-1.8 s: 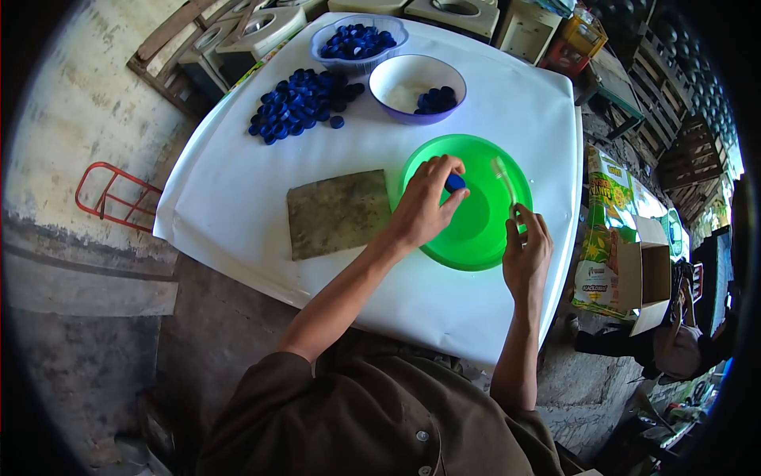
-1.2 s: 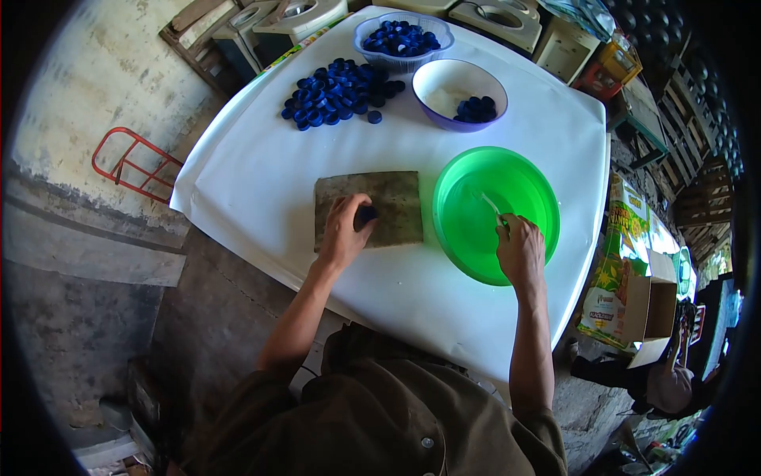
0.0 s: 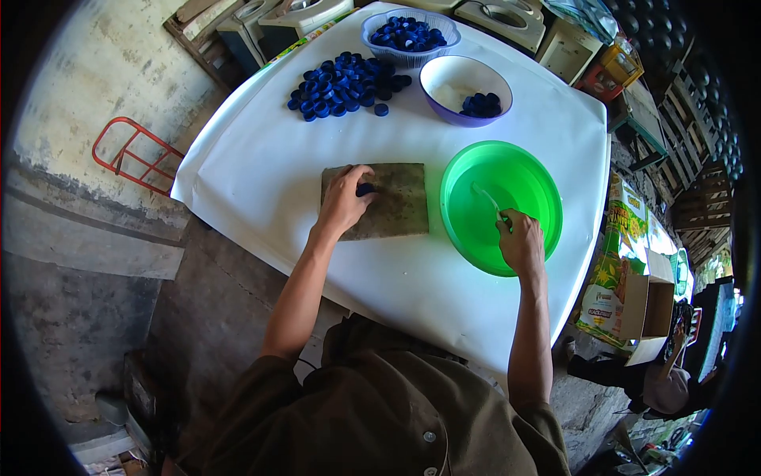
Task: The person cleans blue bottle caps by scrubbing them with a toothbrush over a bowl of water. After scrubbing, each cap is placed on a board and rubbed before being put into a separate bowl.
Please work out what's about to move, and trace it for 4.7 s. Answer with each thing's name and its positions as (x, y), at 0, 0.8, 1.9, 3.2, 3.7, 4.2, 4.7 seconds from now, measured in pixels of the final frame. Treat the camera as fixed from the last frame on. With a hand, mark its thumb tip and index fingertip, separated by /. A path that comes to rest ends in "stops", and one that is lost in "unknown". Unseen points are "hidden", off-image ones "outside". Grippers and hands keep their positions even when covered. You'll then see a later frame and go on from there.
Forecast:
blue bottle cap: (365, 189) (355, 202) (352, 213) hidden (358, 207) (382, 208) (374, 198)
left hand: (374, 193)/(371, 177) (354, 211)/(358, 192) (356, 223)/(345, 209) (366, 228)/(369, 213) (360, 216)/(359, 198) (382, 223)/(384, 215) (374, 205)/(374, 187)

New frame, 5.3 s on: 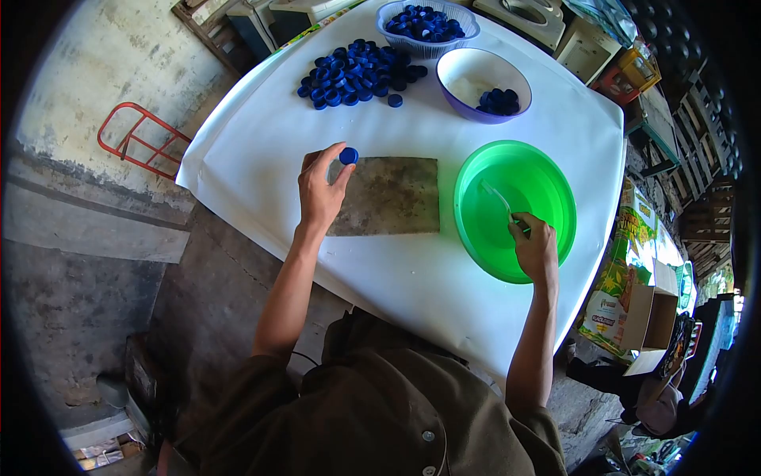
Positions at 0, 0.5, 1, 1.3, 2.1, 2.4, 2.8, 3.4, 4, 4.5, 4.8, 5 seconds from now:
white and green toothbrush: (508, 209) (507, 207) (509, 208) (511, 207) (516, 203) (515, 201) (515, 204) (516, 203) (548, 197) stops
blue bottle cap: (348, 156) (364, 158) (390, 142) (368, 176) hidden hidden hidden hidden hidden hidden hidden hidden
blue bottle cap: (395, 100) (395, 100) (395, 100) (395, 100) (395, 100) (395, 100) (396, 100) (423, 131) (508, 204) (503, 211) (514, 199) (515, 193)
left hand: (349, 166)/(344, 146) (360, 167)/(364, 148) (380, 155)/(387, 123) (370, 177)/(374, 161) (501, 90)/(502, 76) (420, 74)/(419, 65) (405, 104)/(388, 95) (423, 150)/(413, 127) (497, 213)/(514, 199) (489, 210)/(504, 196) (506, 211)/(513, 193) (487, 208)/(497, 199)

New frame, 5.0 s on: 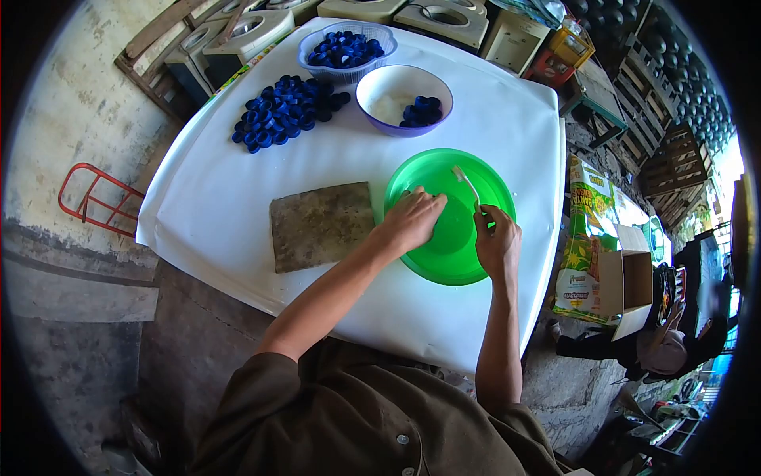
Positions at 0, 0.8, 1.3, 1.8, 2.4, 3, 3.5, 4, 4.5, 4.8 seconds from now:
white and green toothbrush: (477, 200) (460, 215) (455, 207) (483, 198) (466, 206) (470, 203) (470, 202) (471, 202) (466, 208) (472, 205)
blue bottle cap: (444, 199) (439, 178) (439, 176) (442, 189) (435, 173) (436, 173) (438, 170) (437, 169) (440, 171) (441, 174)
left hand: (423, 219)/(431, 208) (437, 186)/(442, 165) (438, 184)/(444, 165) (446, 199)/(451, 180) (430, 159)/(444, 167) (432, 158)/(445, 169) (431, 165)/(443, 162) (430, 172)/(442, 157) (433, 177)/(442, 160) (434, 178)/(443, 164)
right hand: (478, 213)/(481, 210) (463, 231)/(467, 223) (460, 224)/(464, 222) (481, 220)/(485, 211) (468, 228)/(471, 207) (470, 224)/(473, 206) (468, 226)/(469, 210) stops

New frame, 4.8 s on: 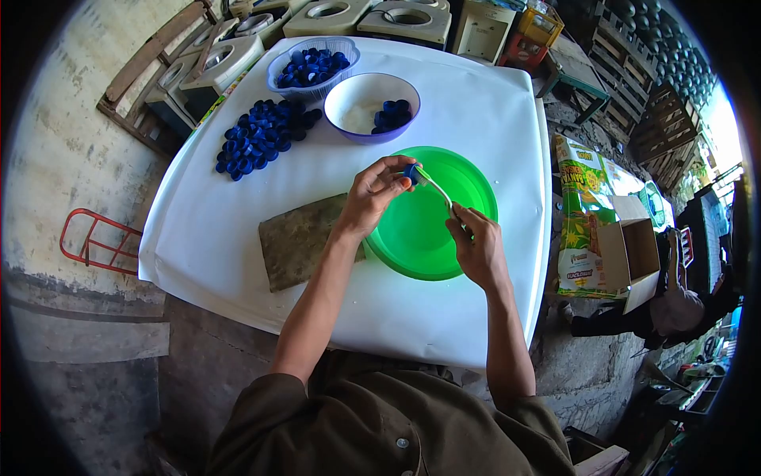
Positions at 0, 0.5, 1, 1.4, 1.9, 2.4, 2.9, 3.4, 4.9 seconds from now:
right hand: (449, 224)/(450, 209) (444, 228)/(444, 216) (454, 224)/(435, 226) (442, 231)/(441, 228) (447, 220)/(449, 200) (450, 218)/(455, 205) (435, 218)/(441, 203) (442, 218)/(448, 202) (434, 223)/(439, 206)

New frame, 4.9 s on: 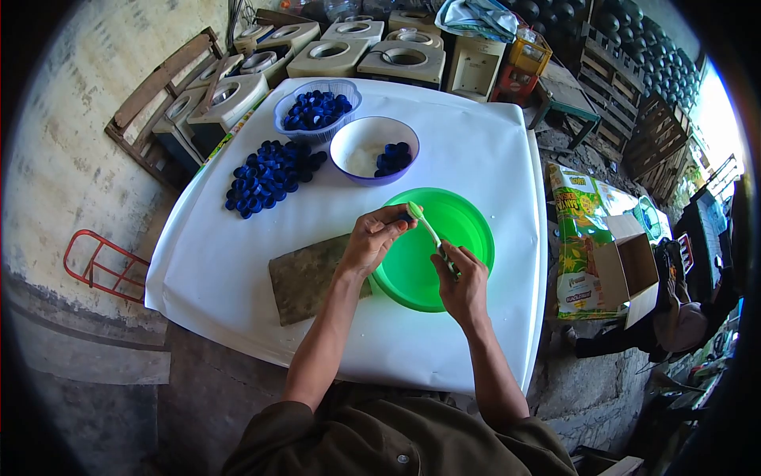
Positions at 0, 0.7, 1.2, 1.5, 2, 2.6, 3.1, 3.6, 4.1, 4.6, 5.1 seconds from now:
left hand: (402, 225)/(411, 208) (400, 216)/(410, 201) (404, 213)/(412, 204) (396, 212)/(406, 204) (396, 212)/(405, 202) (396, 210)/(406, 200) (401, 213)/(409, 197) (397, 213)/(401, 200) (394, 208)/(396, 198) (393, 207)/(406, 194) (380, 205)/(396, 189)

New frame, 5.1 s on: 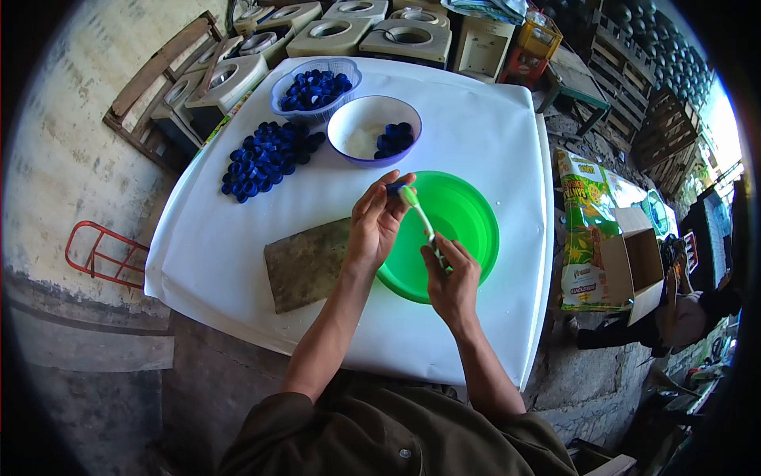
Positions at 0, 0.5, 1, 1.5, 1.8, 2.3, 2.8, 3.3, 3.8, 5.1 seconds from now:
white and green toothbrush: (428, 228) (429, 222) (427, 227) (427, 227) (426, 227) (440, 225) (454, 219) (435, 227) (450, 217) (448, 244)
blue bottle cap: (396, 188) (397, 190) (400, 192) (404, 193) (405, 191) (403, 196) (425, 236) (422, 228) (419, 219) (415, 228)
left hand: (377, 189)/(394, 172) (382, 191)/(402, 177) (387, 189)/(404, 177) (390, 192)/(413, 179) (388, 191)/(408, 174) (383, 193)/(402, 181) (428, 247)/(423, 235) (411, 242)/(419, 236) (426, 227)/(429, 207) (432, 241)/(399, 209)
right hand: (426, 248)/(433, 231) (425, 244)/(432, 227) (424, 249)/(431, 232) (425, 246)/(433, 231) (424, 249)/(431, 233) (433, 248)/(441, 233) (456, 237)/(460, 235) (436, 245)/(446, 241) (455, 234)/(461, 230) (457, 266)/(456, 248)

